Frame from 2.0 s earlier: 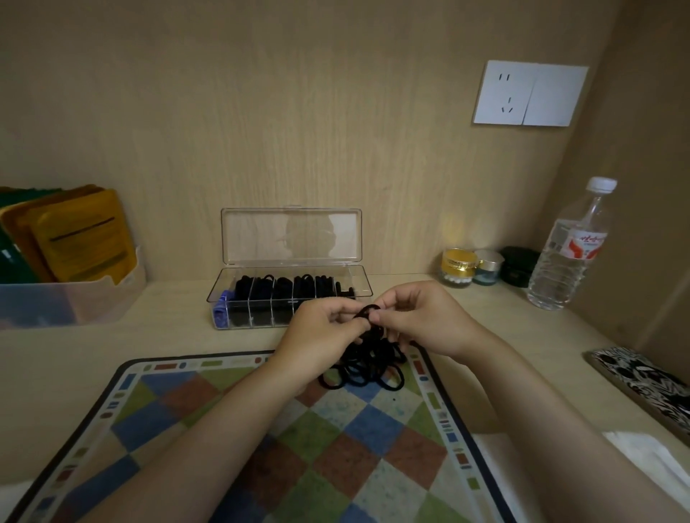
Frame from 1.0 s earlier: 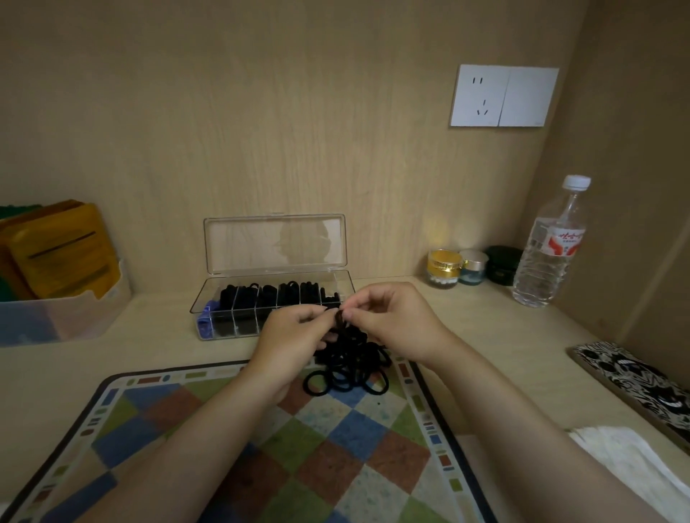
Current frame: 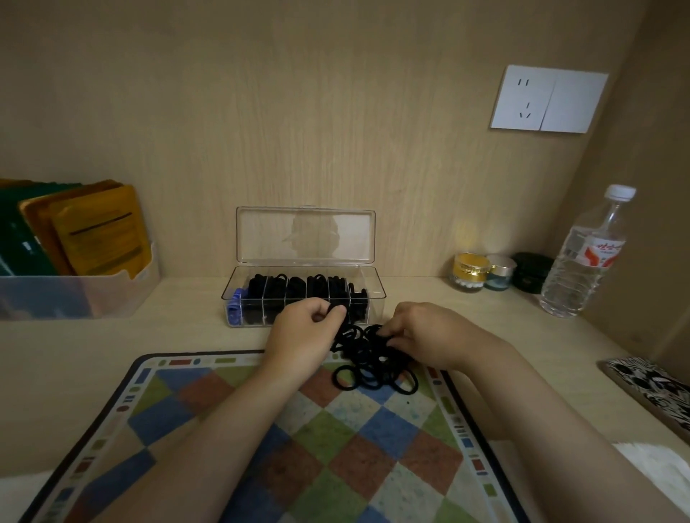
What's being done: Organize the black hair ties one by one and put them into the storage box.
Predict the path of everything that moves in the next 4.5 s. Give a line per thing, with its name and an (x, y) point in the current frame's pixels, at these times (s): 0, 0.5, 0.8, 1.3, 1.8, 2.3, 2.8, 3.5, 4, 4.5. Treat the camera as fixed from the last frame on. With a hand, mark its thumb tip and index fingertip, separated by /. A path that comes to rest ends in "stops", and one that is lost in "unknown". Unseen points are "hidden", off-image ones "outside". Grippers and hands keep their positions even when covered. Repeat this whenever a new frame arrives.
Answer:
bunch of black hair ties: (337, 317) (347, 312) (367, 316) (357, 315) (343, 316) (342, 317) (368, 321) (369, 325) (371, 274) (351, 268)
left hand: (340, 304)/(337, 328) (343, 301)/(350, 311) (366, 309)/(377, 309) (353, 315)/(361, 320) (338, 312)/(341, 327) (342, 313)/(352, 321) (360, 317)/(376, 322) (367, 325)/(363, 318) (357, 273)/(366, 261) (331, 274)/(335, 250)
right hand: (386, 340)/(370, 333) (383, 299)/(376, 316) (375, 310)/(362, 325) (376, 308)/(371, 315) (403, 348)/(395, 350) (384, 329)/(383, 334) (372, 313)/(370, 320) (372, 334)/(365, 329) (365, 274)/(368, 274) (348, 268)/(356, 272)

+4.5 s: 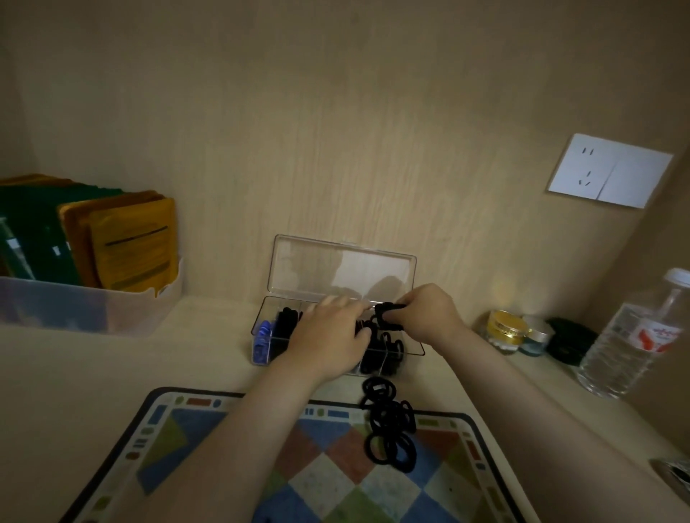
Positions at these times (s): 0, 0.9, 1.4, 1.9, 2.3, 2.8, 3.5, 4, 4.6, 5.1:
bunch of black hair ties: (388, 316) (387, 342) (391, 344) stops
bunch of black hair ties: (389, 423) (389, 423) (389, 423) (386, 420) (384, 413) (402, 408) (396, 425) (377, 427) (365, 382) (375, 381)
left hand: (369, 321)/(373, 294) (381, 336)/(378, 311) (394, 332)/(401, 329) (378, 399)/(391, 378) (375, 393)/(373, 400) (360, 377)/(366, 382) (318, 422)/(332, 423) (317, 455)/(324, 455) (356, 379)/(352, 377) (376, 381)/(376, 372)
right hand: (384, 315)/(391, 320) (394, 340)/(392, 355) (417, 359)/(398, 362) (409, 415)/(381, 391) (403, 394)/(401, 396) (399, 396)/(405, 415) (394, 411)/(377, 410) (377, 416)/(347, 402) (373, 374)/(365, 375) (373, 376)/(372, 366)

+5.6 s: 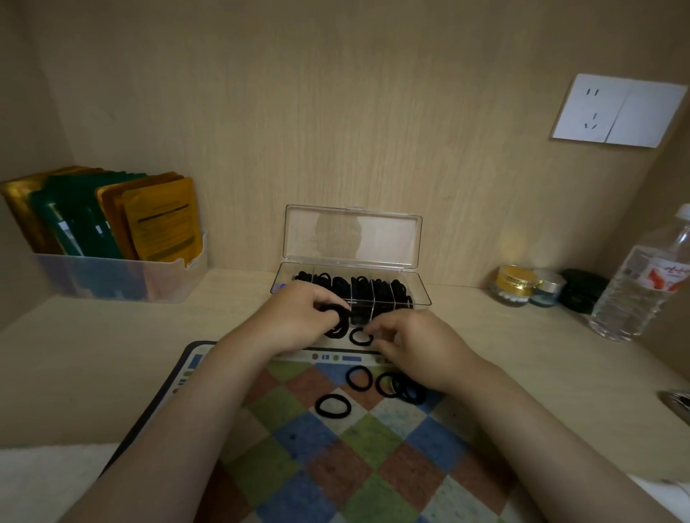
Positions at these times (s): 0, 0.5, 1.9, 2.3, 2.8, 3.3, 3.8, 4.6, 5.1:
bunch of black hair ties: (335, 320) (335, 325) (375, 343) (378, 337) (343, 329) (344, 330) (373, 328) (418, 311) (432, 270)
black hair tie: (359, 377) (359, 377) (359, 377) (359, 377) (374, 385) (338, 406) hidden hidden hidden
small clump of black hair ties: (401, 386) (401, 386) (390, 346) hidden hidden hidden hidden hidden hidden
left hand: (338, 310)/(355, 305) (347, 317)/(354, 309) (377, 332)/(381, 315) (379, 331)/(384, 320) (342, 321)/(349, 306) (346, 321)/(357, 309) (364, 326)/(374, 311) (400, 312)/(407, 295) (400, 260)/(408, 246)
right hand: (374, 339)/(361, 331) (370, 312)/(369, 327) (386, 345)/(383, 342) (376, 328)/(380, 327) (361, 377)/(354, 373) (329, 401)/(322, 396) (376, 317)/(370, 316) (407, 311)/(397, 313) (429, 270)/(431, 277)

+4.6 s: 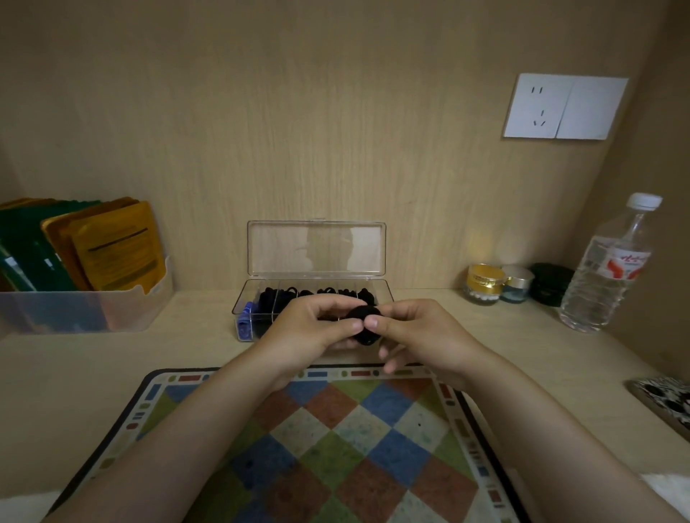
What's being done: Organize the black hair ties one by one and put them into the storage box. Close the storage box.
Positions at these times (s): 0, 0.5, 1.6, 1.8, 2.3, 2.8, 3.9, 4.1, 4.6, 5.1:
bunch of black hair ties: (364, 325) (387, 279) (363, 299) (364, 298) (369, 298) (374, 309) (374, 309) (374, 309) hidden hidden
left hand: (359, 324)/(367, 306) (361, 269)/(370, 255) (377, 297)/(374, 275) (380, 302)/(382, 285) (374, 299)/(378, 288) (370, 295)/(376, 288) (245, 242)/(240, 231) (241, 274)/(249, 253) (260, 321)/(263, 278) (252, 313)/(265, 278)
right hand: (365, 322)/(357, 325) (392, 277)/(395, 284) (386, 296)/(380, 304) (385, 301)/(378, 299) (386, 300)/(376, 309) (394, 299)/(382, 312) (389, 244)/(384, 239) (386, 278)/(378, 266) (376, 328)/(364, 280) (368, 313)/(363, 273)

